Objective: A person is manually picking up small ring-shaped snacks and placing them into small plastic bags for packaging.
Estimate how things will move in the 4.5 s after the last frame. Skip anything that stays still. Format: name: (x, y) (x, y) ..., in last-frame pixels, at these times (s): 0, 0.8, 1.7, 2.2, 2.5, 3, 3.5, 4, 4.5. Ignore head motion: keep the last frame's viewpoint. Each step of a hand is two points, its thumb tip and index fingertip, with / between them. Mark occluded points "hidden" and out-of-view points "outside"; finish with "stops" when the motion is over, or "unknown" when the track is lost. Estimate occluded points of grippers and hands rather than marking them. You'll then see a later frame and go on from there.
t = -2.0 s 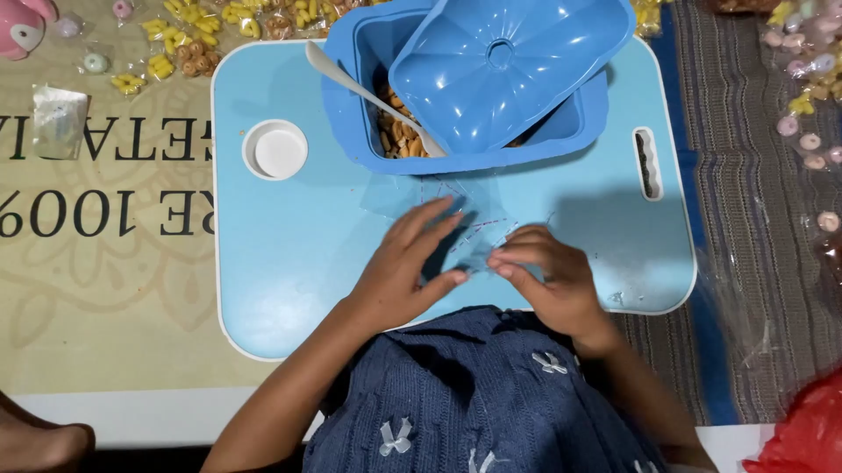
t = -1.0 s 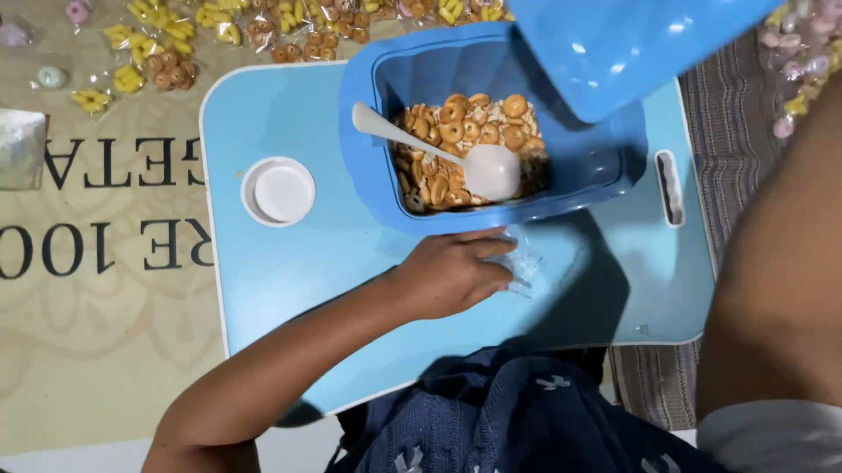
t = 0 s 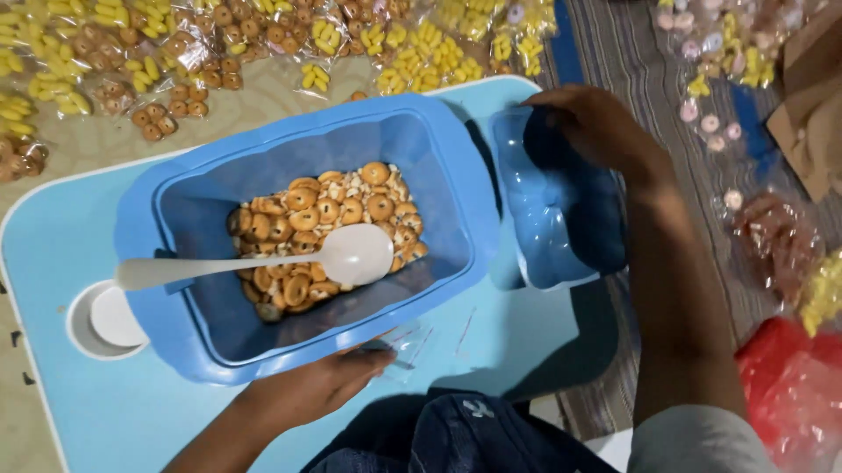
blue ribbed plastic lid: (559, 197) outside stops
white plastic spoon: (270, 261) (270, 261) (270, 261) (274, 276) (327, 252) (237, 269) (308, 223) (326, 216) (295, 244)
small clear plastic bag: (405, 347) (366, 369) (330, 412) (324, 407) (327, 404) (326, 403) (330, 397) (332, 388) (331, 388)
left hand: (318, 385)/(377, 368) (304, 392)/(349, 381) (314, 435)/(319, 430) (305, 431)/(314, 422) (305, 423)/(317, 417) (304, 415)/(317, 409) (306, 412)/(322, 404) stops
right hand: (552, 120)/(526, 105) (606, 145)/(533, 131) (550, 154)/(539, 130) (14, 368)/outside (132, 324)/(120, 298) (108, 444)/(124, 416) (247, 395)/(263, 347) (291, 193)/(283, 189) (292, 240)/(296, 211)

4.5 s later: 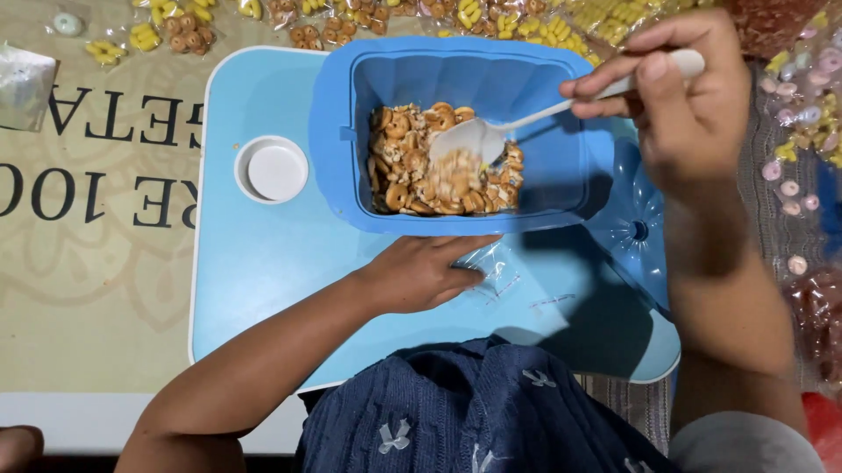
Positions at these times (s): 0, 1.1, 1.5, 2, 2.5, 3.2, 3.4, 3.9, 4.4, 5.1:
blue ribbed plastic lid: (637, 231) (637, 231) (637, 231) (637, 231) (637, 231) (637, 231) (637, 231) (637, 231) (663, 202) (647, 214)
blue plastic tub of ring snacks: (463, 137) (463, 137) (453, 114) (459, 129) (426, 109) (453, 121) stops
white plastic spoon: (553, 110) (498, 164) (523, 156) (552, 125) (500, 120) (512, 144) stops
small clear plastic bag: (489, 269) (493, 270) (472, 248) (495, 271) (312, 120) (355, 122) (346, 129) (392, 239) (475, 291) (481, 284)
left hand: (468, 283)/(477, 279) (487, 282)/(485, 279) (466, 236)/(452, 254) (490, 254)/(469, 272) (281, 110)/(301, 125) (324, 99)/(341, 117) (307, 109)/(323, 127) (341, 246)/(356, 236) (465, 308)/(473, 298) (470, 303)/(477, 296)
right hand: (648, 60)/(636, 50) (570, 223)/(544, 195) (627, 225)/(574, 192) (609, 106)/(631, 66) (598, 93)/(580, 97) (605, 95)/(601, 78) (714, 125)/(721, 74) (664, 259)/(672, 231) (590, 263)/(600, 233) (548, 266)/(541, 259)

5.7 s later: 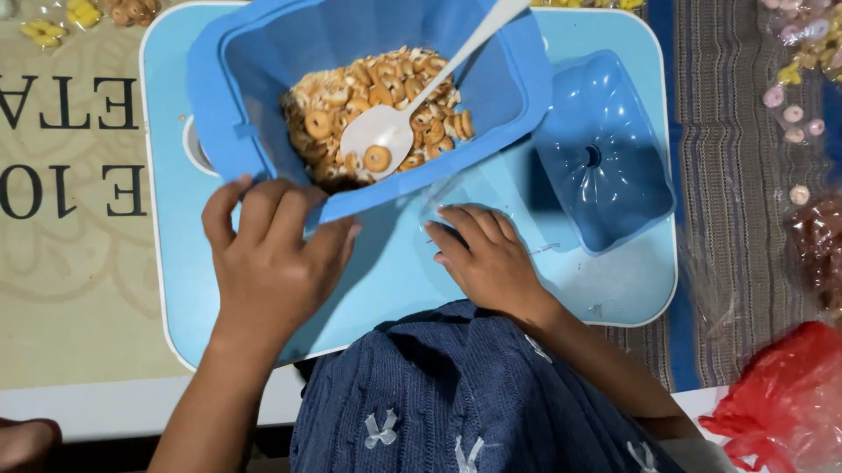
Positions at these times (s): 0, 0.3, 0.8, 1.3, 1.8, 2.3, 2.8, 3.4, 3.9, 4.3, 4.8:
blue ribbed plastic lid: (599, 152) (599, 152) (599, 152) (599, 152) (599, 152) (599, 152) (599, 152) (487, 55) (479, 56) stops
blue plastic tub of ring snacks: (371, 92) (282, 158) (275, 163) stops
small clear plastic bag: (475, 291) (489, 320) (516, 380) (491, 290) (468, 260) (460, 243) (454, 237) (500, 194) (495, 196) (493, 231) (489, 255)
left hand: (357, 211)/(328, 235) (372, 286)/(357, 288) (504, 392)/(511, 375) (484, 290)/(477, 286) (470, 267)/(460, 265) (456, 256)/(453, 249) (451, 248)/(438, 212) (492, 210)/(495, 192) (487, 212)/(490, 196) (492, 246)/(499, 232) (480, 271)/(487, 258)
right hand: (441, 256)/(430, 227) (431, 246)/(425, 201) (483, 236)/(471, 206) (432, 93)/(443, 36) (454, 192)/(443, 144) (428, 110)/(424, 52) (491, 218)/(505, 143) (510, 118)/(476, 102) (555, 152)/(544, 111) (527, 195)/(515, 184) (525, 170)/(519, 140)

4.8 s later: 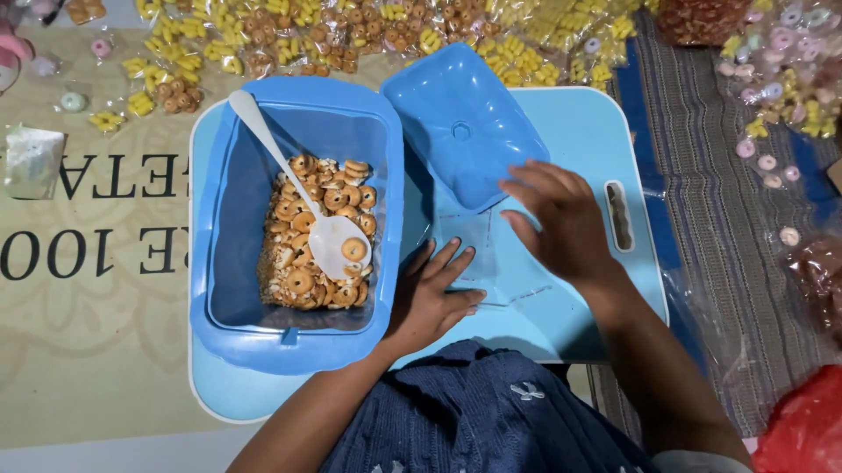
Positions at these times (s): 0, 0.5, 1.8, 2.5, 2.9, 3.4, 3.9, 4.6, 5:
blue ribbed plastic lid: (463, 129) (480, 81) (537, 141) (543, 138) stops
blue plastic tub of ring snacks: (299, 223) (299, 223) (551, 130) (554, 138) stops
small clear plastic bag: (484, 296) (482, 300) (489, 294) (470, 289) (471, 299) (450, 300) (430, 309) (422, 251) (412, 244)
left hand: (476, 311)/(482, 298) (477, 307)/(482, 297) (478, 305)/(483, 293) (475, 301)/(480, 288) (465, 307)/(474, 300) (436, 311)/(451, 309) (417, 309)/(435, 316) (406, 255)/(424, 257) (394, 240)/(411, 246)
right hand: (509, 219)/(501, 194) (511, 181)/(488, 166) (596, 224)/(578, 208) (478, 320)/(477, 291) (465, 340)/(451, 250) (465, 319)/(459, 250) (448, 315)/(443, 255) (449, 324)/(446, 251) (448, 334)/(435, 259)

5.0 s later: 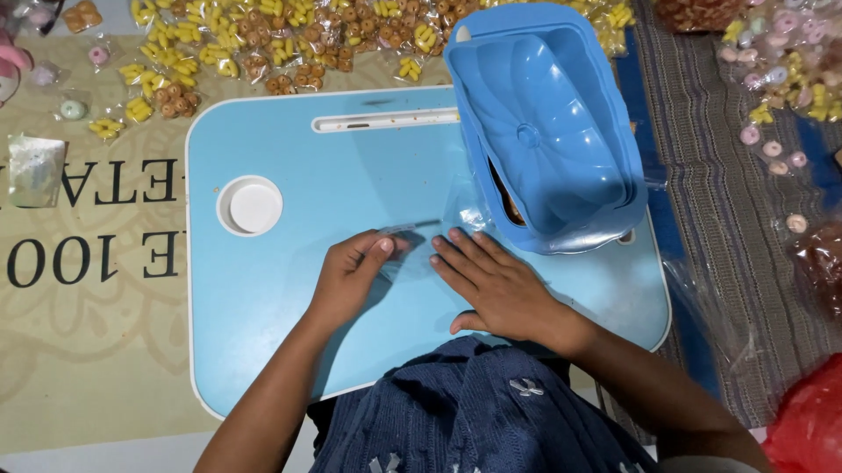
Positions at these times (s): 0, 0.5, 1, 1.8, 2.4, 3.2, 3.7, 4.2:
small clear plastic bag: (408, 244) (398, 237) (396, 239) (397, 236) (443, 291) (438, 276) (443, 281) (440, 274)
left hand: (390, 240)/(407, 246) (383, 234)/(402, 240) (380, 233)/(400, 239) (370, 232)/(389, 241) (449, 314)/(457, 292) (439, 283)/(440, 281) (436, 285)/(445, 287) (431, 284)/(437, 291)
right hand: (447, 332)/(433, 258) (450, 328)/(439, 250) (452, 327)/(442, 251) (446, 328)/(440, 249) (452, 294)/(444, 265) (450, 291)/(439, 279) (467, 312)/(463, 300) (529, 237)/(532, 236)

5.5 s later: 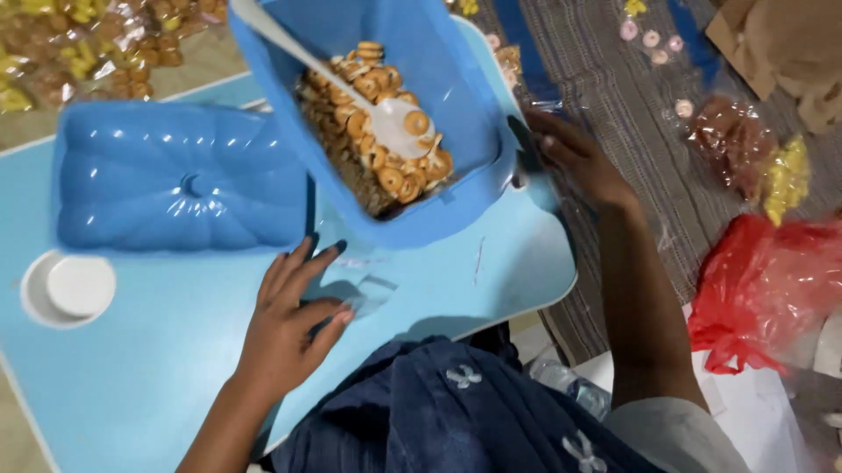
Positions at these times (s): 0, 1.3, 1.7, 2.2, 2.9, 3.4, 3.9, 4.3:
blue plastic tub of ring snacks: (379, 105) (379, 105) (379, 105) (379, 105) (379, 105) (379, 105) (379, 105) (330, 119)
small clear plastic bag: (363, 294) hidden (349, 287) (326, 392) (340, 443) (286, 361) (300, 364) (309, 355)
small clear plastic bag: hidden (601, 109) (592, 121) (316, 354) (252, 341) (285, 304) (294, 288) (311, 300)
left hand: (352, 317)/(354, 317) (347, 308)/(343, 298) (341, 304)/(345, 300) (299, 410)/(301, 405) (327, 447)/(334, 419) (272, 374)/(275, 379) (290, 373)/(290, 368) (298, 368)/(299, 357)
right hand: (546, 147)/(529, 116) (580, 108)/(581, 107) (625, 143)/(645, 132) (336, 367)/(317, 368) (248, 359)/(238, 354) (298, 348)/(291, 349) (306, 328)/(280, 308) (353, 243)/(314, 256)

